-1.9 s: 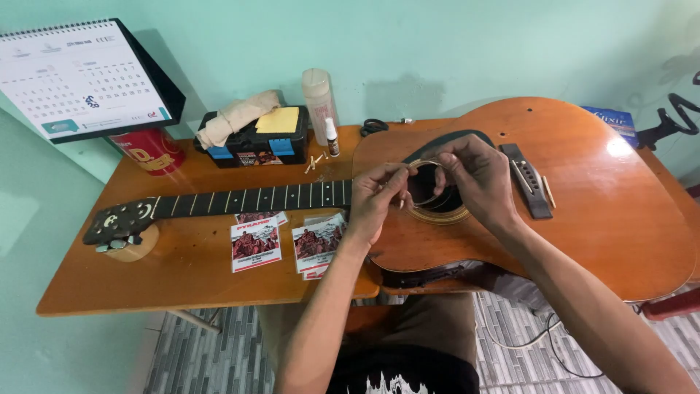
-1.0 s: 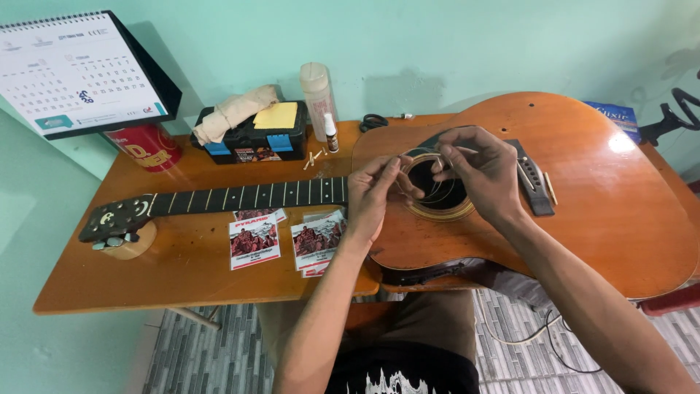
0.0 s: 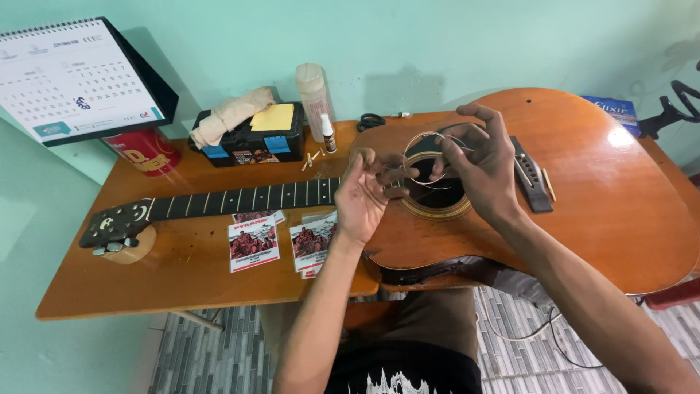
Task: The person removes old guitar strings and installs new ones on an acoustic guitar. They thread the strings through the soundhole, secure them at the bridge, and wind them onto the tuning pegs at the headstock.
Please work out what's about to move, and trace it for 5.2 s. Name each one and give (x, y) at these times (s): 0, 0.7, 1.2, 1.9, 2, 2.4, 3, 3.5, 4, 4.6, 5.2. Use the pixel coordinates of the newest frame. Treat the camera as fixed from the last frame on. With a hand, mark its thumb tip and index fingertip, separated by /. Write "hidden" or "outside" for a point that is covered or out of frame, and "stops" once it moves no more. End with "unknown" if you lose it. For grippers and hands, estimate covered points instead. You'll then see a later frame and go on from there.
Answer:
thin metal guitar string: (431, 162) (424, 165) (405, 152) (408, 154) (412, 155) (420, 168) (419, 166) (403, 172) (415, 200) (418, 192) (420, 162)
left hand: (357, 154)/(370, 166) (394, 164)/(393, 148) (370, 157)/(366, 148) (385, 162)/(385, 138) (388, 163)/(388, 137) (388, 167)/(388, 137) (377, 175)/(376, 133) (360, 172)/(375, 111) (405, 169)/(405, 122) (433, 184)/(413, 112) (385, 154)/(366, 112)
right hand: (446, 142)/(459, 110) (425, 154)/(427, 144) (408, 188)/(416, 165) (450, 137)/(443, 145) (440, 151)/(437, 140) (460, 151)/(460, 103) (434, 175)/(429, 108) (460, 174)/(419, 142) (452, 160)/(433, 137) (424, 156)/(421, 154) (470, 144)/(459, 140)

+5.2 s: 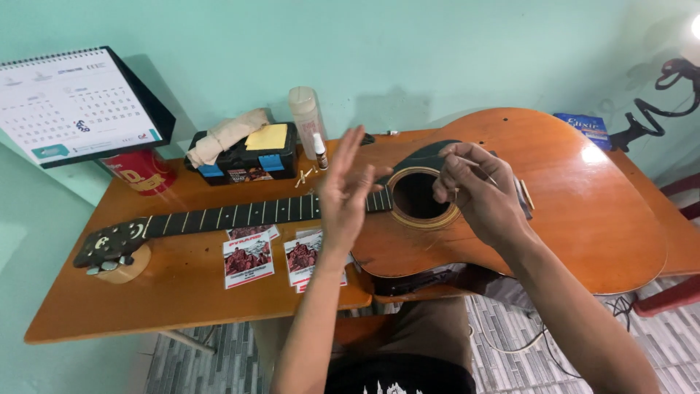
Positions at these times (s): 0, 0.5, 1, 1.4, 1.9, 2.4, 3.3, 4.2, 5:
thin metal guitar string: (405, 175) (428, 208) (419, 188) (411, 201) (362, 190) (339, 187) (323, 187) (340, 175) (361, 183)
left hand: (372, 168)/(354, 130) (277, 173)/(283, 168) (311, 172)/(272, 163) (415, 206)/(422, 187) (328, 177)/(325, 169) (302, 177)/(296, 188) (309, 171)/(316, 172) (338, 176)/(349, 174) (364, 183)/(362, 185)
right hand: (449, 158)/(439, 155) (497, 141)/(488, 141) (456, 159)/(446, 159) (433, 167)/(422, 170) (429, 176)/(417, 180) (419, 179)/(407, 184) (351, 203)/(352, 152) (351, 168)/(345, 167) (311, 174)/(310, 176)

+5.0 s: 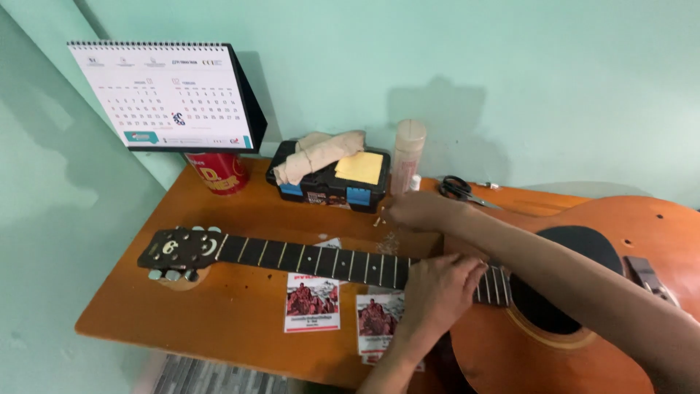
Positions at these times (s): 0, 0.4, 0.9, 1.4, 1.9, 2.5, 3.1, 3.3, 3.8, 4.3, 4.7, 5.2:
thin metal guitar string: (479, 266) (482, 271) (481, 269) (495, 261) (600, 325) (518, 282) (521, 286) (520, 283) (519, 281) (524, 283) (530, 285) (530, 285)
cream bridge pin: hidden hidden hidden (614, 216) outside (699, 287) (679, 290) (678, 288) (675, 291) (665, 291) stops
left hand: (486, 268)/(479, 268) (484, 268)/(477, 273) (487, 273)/(482, 272) (512, 265)/(510, 269) outside (649, 286)/(638, 290) (646, 286)/(638, 292) (630, 281)/(628, 288) (617, 282)/(628, 285) (634, 286)/(629, 288) (652, 290)/(636, 298) (654, 285)/(642, 289)
right hand: (399, 219)/(397, 221) (384, 222)/(386, 224) (373, 218)/(374, 219) (609, 228)/(603, 207) outside (695, 277)/(694, 273) (681, 285)/(682, 273) (684, 281)/(682, 270) (678, 285)/(677, 276) (667, 293)/(669, 290) stops

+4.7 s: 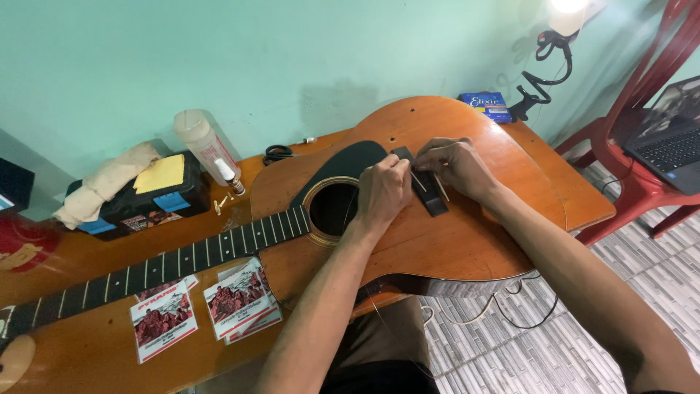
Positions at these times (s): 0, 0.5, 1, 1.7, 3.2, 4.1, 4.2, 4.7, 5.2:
thin metal guitar string: (349, 208) (350, 208) (348, 208) (342, 206) (167, 243) (167, 243) (167, 243) (167, 243) (164, 261)
left hand: (405, 170)/(402, 181) (406, 165)/(404, 172) (404, 164)/(402, 171) (398, 160)/(396, 171) (166, 196)/(150, 177) (153, 258)/(181, 239) (159, 257)/(168, 228) (133, 246)/(121, 224) (207, 254)/(208, 243)
right hand: (418, 167)/(414, 168) (417, 169)/(414, 166) (421, 166)/(416, 169) (428, 166)/(415, 170) (424, 165)/(420, 164) (426, 168)/(422, 166) (427, 167)/(422, 165) (428, 166)/(422, 166) (362, 200)/(351, 197)

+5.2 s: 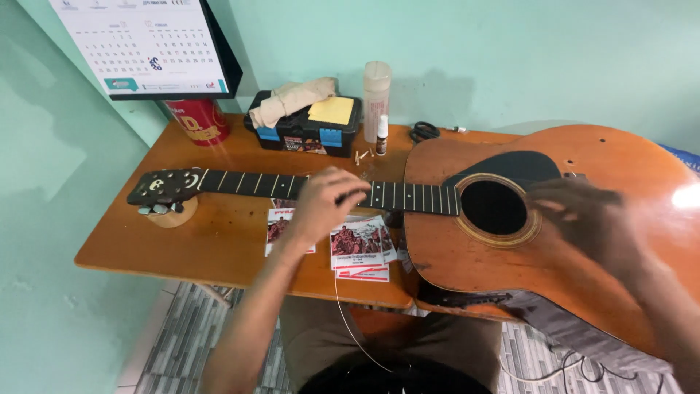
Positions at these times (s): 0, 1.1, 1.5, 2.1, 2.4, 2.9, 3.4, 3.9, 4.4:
thin metal guitar string: (355, 186) (407, 176) stops
red and white string packet: (357, 243) (349, 243) (398, 218) (460, 184) (478, 177) (461, 202) (456, 200) (423, 218) (298, 231)
left hand: (364, 196)/(369, 187) (344, 238)/(345, 228) (393, 205)/(396, 189) (451, 169)/(444, 147) (472, 184)/(423, 146) (443, 183)/(435, 159) (429, 188)/(427, 169) (396, 206)/(399, 184) (274, 235)/(271, 221)
right hand: (537, 210)/(527, 201) (437, 215)/(434, 211) (447, 208)/(436, 205) (459, 178)/(462, 188) (470, 178)/(471, 159) (467, 220)/(476, 199) (478, 207)/(492, 205) (498, 178)/(497, 170) (505, 168)/(494, 163)

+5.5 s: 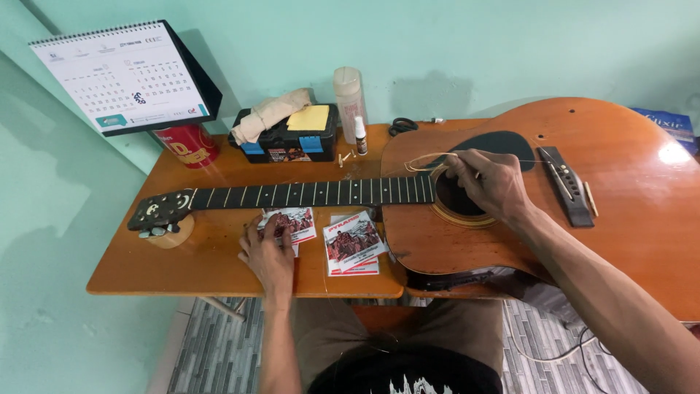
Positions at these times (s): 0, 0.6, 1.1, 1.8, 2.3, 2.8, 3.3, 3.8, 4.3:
coiled bronze guitar string: (431, 162) (429, 172) (428, 175) (426, 176) (425, 178) (425, 178) (425, 179) (423, 188) (428, 237)
red and white string packet: (354, 240) (361, 240) (349, 241) (337, 233) (344, 227) (340, 230) (341, 234) (343, 235) (350, 237)
left hand: (286, 230)/(277, 217) (370, 267)/(363, 227) (337, 251)/(343, 228) (324, 232)/(330, 222) (348, 253)/(329, 212) (332, 238)/(331, 224) (328, 244)/(328, 249) (330, 245)/(321, 239) (343, 251)/(340, 277)
right hand: (451, 158)/(448, 168) (446, 162)/(449, 174) (441, 165)/(444, 175) (442, 167)/(444, 174) (440, 168)/(440, 177) (438, 168)/(439, 177) (440, 171)/(442, 180) (436, 175)/(441, 186) (421, 212)/(428, 223)

